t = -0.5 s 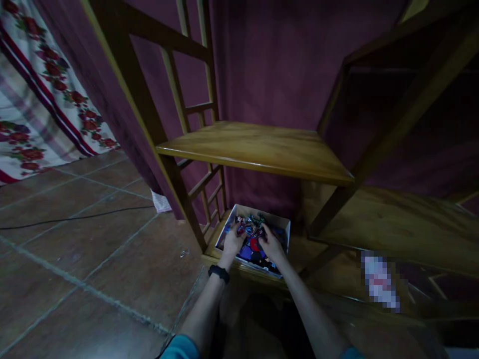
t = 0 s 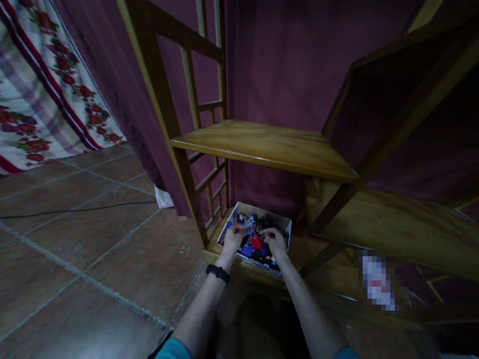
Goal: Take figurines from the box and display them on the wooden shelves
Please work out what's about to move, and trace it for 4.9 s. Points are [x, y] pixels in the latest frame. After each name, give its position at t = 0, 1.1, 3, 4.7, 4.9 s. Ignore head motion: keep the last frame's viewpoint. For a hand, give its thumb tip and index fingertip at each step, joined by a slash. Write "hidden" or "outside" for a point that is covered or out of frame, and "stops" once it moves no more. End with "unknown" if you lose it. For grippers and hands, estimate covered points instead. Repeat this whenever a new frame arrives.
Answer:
green-caped action figurine: [253, 223] [251, 223] [264, 225] [278, 226] [278, 226]
right hand: [267, 234]/[264, 233] [270, 238]/[268, 231] [265, 237]/[263, 230] [275, 237]/[274, 232] [276, 239]/[275, 233]

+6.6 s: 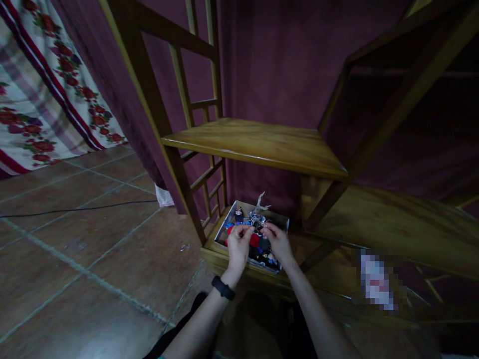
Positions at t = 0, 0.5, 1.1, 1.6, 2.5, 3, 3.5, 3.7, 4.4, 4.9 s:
clear glass deer figurine: [257, 216] [254, 217] [246, 218] [242, 223] [251, 220] [250, 219] [251, 219] [249, 218] [252, 232] [287, 313]
left hand: [253, 229]/[251, 229] [247, 225]/[245, 222] [248, 231]/[246, 230] [247, 231]/[243, 230] [247, 230]/[243, 229] [245, 227]/[241, 225] [247, 229]/[245, 226] [248, 231]/[246, 228] [247, 240]/[245, 237] [257, 293]/[254, 284]
right hand: [265, 229]/[261, 225] [265, 229]/[260, 225] [257, 237]/[251, 231] [255, 238]/[250, 234] [264, 233]/[259, 228] [261, 234]/[257, 230] [261, 233]/[257, 229] [259, 234]/[255, 230] [257, 245]/[254, 234] [270, 290]/[263, 277]

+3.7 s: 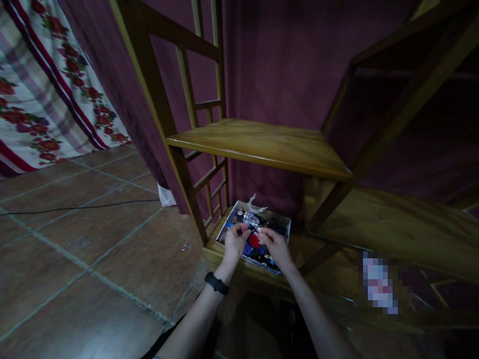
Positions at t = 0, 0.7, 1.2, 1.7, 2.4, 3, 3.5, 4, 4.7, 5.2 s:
clear glass deer figurine: [252, 218] [252, 227] [262, 274] [308, 303] [405, 356] hidden hidden outside outside outside
left hand: [250, 231]/[248, 229] [249, 241]/[247, 237] [259, 294]/[256, 284] [293, 347]/[295, 338] outside unknown
right hand: [261, 235]/[257, 231] [259, 245]/[257, 234] [272, 291]/[265, 277] [315, 335]/[300, 304] outside/[356, 341] unknown

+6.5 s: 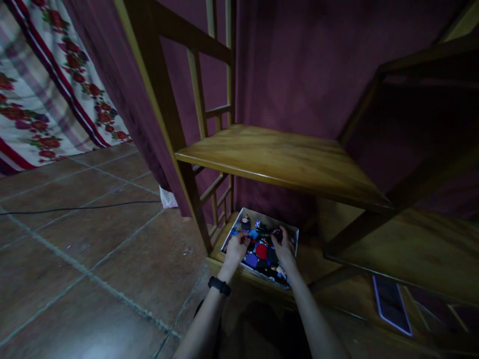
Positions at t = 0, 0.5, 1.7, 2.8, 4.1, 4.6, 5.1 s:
green-caped action figurine: [275, 233] [264, 230] [372, 339] hidden hidden hidden hidden
left hand: [249, 241]/[251, 237] [257, 237]/[253, 237] outside unknown
right hand: [275, 237]/[279, 227] [276, 236]/[278, 229] outside/[336, 306] unknown

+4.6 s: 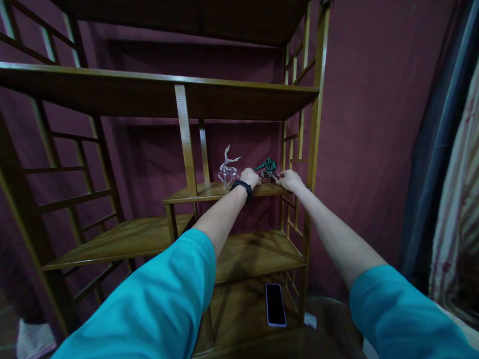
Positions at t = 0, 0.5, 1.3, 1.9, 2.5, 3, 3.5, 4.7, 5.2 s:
dark gray round figurine base: hidden hidden [178, 329] [178, 329] [178, 329] [178, 329] [178, 333] [126, 334] [140, 329]
left hand: [261, 186]/[255, 180] [258, 184]/[255, 178] outside [140, 332]/[146, 330] [156, 335]/[163, 332] [167, 347]/[174, 341] [172, 348]/[175, 346] [132, 328]/[132, 325] [140, 330]/[143, 324]
right hand: [277, 184]/[278, 180] [277, 183]/[278, 180] [233, 355]/outside [172, 342]/[164, 348] [176, 329]/[173, 323] [180, 338]/[179, 324] [179, 337]/[180, 325] [183, 319]/[180, 320] [181, 329]/[172, 330]

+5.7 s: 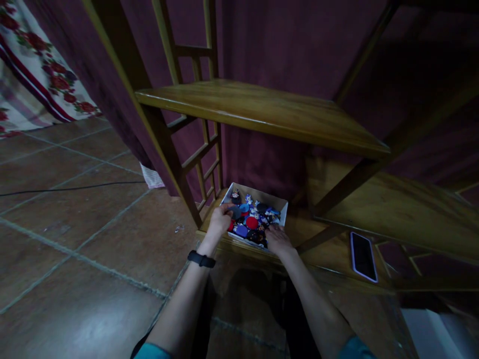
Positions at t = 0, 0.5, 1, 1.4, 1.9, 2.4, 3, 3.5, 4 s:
small blue and white chibi figurine: [267, 232] [266, 219] [271, 216] [271, 216] [266, 217] [273, 214] [275, 211] [271, 212] [265, 218]
light blue round figurine base: [245, 207] [245, 207] [245, 207] [245, 207] hidden hidden [266, 214] [264, 215] [260, 222]
left hand: [236, 212]/[237, 207] [244, 217]/[243, 211] [242, 229]/[244, 226] [245, 230]/[246, 223] [247, 213]/[247, 205] [250, 215]/[254, 205] [272, 216]/[271, 211] [267, 216]/[264, 215] [260, 220]/[258, 219]
right hand: [271, 240]/[264, 234] [262, 226]/[261, 218] [269, 221]/[270, 212] [266, 220]/[268, 213] [265, 220]/[265, 214] [272, 218]/[273, 211] [274, 215]/[274, 206] [270, 216]/[269, 208] [267, 221]/[261, 212]

